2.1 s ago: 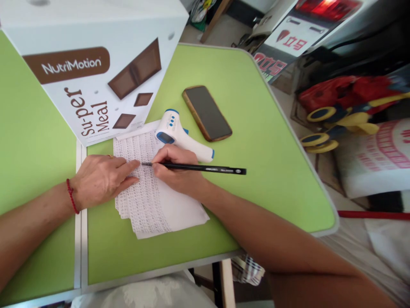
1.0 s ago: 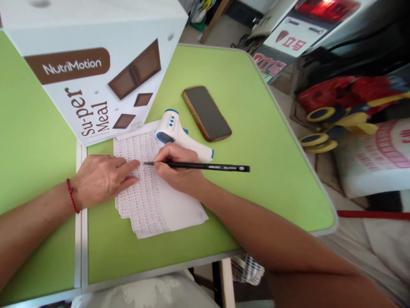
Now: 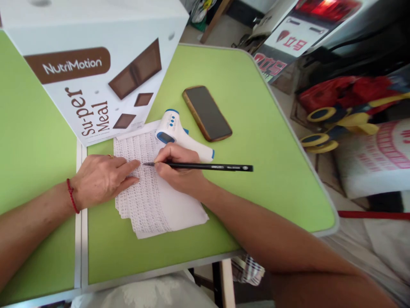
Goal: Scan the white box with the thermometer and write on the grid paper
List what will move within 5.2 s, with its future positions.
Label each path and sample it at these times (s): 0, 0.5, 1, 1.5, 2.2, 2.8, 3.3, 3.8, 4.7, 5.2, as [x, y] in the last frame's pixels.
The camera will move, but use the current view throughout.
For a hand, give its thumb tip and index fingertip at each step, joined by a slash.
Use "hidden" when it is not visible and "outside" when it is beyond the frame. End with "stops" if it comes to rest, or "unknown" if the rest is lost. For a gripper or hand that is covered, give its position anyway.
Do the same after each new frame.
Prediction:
white NutriMotion box: [99, 74] [99, 74] [99, 74] [99, 74] [99, 74] [99, 74] [99, 74] [96, 77] [112, 99] [118, 100]
white and blue infrared thermometer: [179, 135] [179, 135] [179, 135] [179, 135] [179, 135] [179, 135] [179, 135] [169, 134] [154, 175] [153, 179]
black pen: [199, 166] [195, 169] [196, 168] [197, 168] [201, 166] [191, 175] [159, 179] stops
left hand: [137, 177]/[134, 167] [138, 177]/[133, 171] [138, 178]/[133, 171] [139, 178]/[133, 171] [139, 178]/[134, 170] [137, 178]/[133, 171] [113, 153]/[61, 113] [106, 125]/[70, 86] [110, 134]/[90, 118] [116, 136]/[95, 117]
right hand: [159, 164]/[160, 168] [156, 166]/[157, 169] [158, 166]/[160, 170] [158, 165]/[161, 168] [160, 164]/[164, 168] [161, 154]/[154, 157] [154, 164]/[145, 164] [170, 144]/[172, 131] [135, 189]/[140, 180] [132, 190]/[140, 189]

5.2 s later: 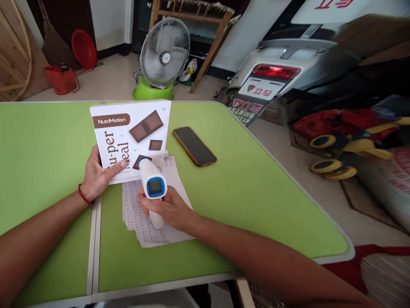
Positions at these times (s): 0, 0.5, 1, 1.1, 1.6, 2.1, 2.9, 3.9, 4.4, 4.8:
white NutriMotion box: [130, 139] [130, 139] [130, 139] [131, 139] [127, 137] [114, 123] hidden [119, 124] stops
white and blue infrared thermometer: [153, 190] [154, 189] [154, 189] [154, 190] [154, 188] [169, 162] stops
black pen: [163, 197] [163, 197] [163, 197] [163, 197] [163, 197] [163, 197] [165, 200] [187, 182] [189, 189] [191, 188]
left hand: [129, 162]/[114, 150] [129, 162]/[114, 150] [129, 162]/[115, 150] [129, 162]/[114, 151] [125, 161]/[109, 148] [118, 154]/[98, 134] unknown
right hand: [139, 201]/[145, 202] [141, 200]/[144, 199] [140, 201]/[144, 201] [140, 201]/[144, 201] [139, 201]/[143, 192] [168, 172]/[167, 164] [156, 186]/[157, 177] [160, 172]/[154, 171] [155, 181]/[155, 181] [158, 180]/[158, 182]

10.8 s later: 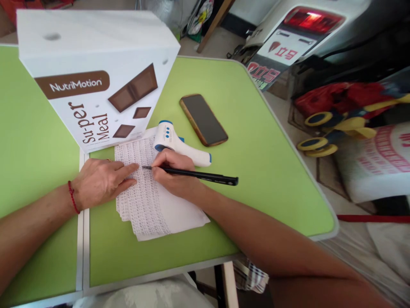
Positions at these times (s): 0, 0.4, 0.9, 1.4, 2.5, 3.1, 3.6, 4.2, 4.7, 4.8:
black pen: [190, 174] [190, 172] [192, 174] [192, 172] [190, 174] [191, 174] [194, 174] [193, 175] [195, 172] [199, 177]
right hand: [155, 170]/[156, 172] [156, 169]/[157, 173] [157, 168]/[159, 171] [158, 167]/[159, 170] [155, 170]/[156, 174] [156, 170]/[158, 173] [157, 169]/[159, 173] [158, 168]/[161, 172] stops

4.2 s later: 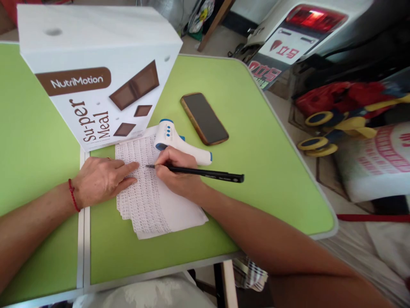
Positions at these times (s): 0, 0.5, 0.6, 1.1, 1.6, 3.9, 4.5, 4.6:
white NutriMotion box: [102, 78] [102, 78] [102, 78] [102, 78] hidden [130, 113] [126, 108] [125, 107]
white and blue infrared thermometer: [176, 141] [176, 141] [176, 141] [176, 141] [168, 143] [154, 178] [156, 174] [156, 175]
black pen: [195, 172] [197, 170] [201, 174] [186, 199] [175, 230] stops
left hand: [135, 177]/[135, 166] [135, 177]/[135, 166] [135, 177]/[135, 166] [128, 170]/[116, 162] unknown
right hand: [159, 167]/[162, 170] [160, 166]/[164, 171] [162, 164]/[165, 170] [160, 164]/[152, 166] [177, 154]/[176, 136] [139, 197]/[138, 190] [140, 197]/[144, 184] [141, 197]/[146, 183]

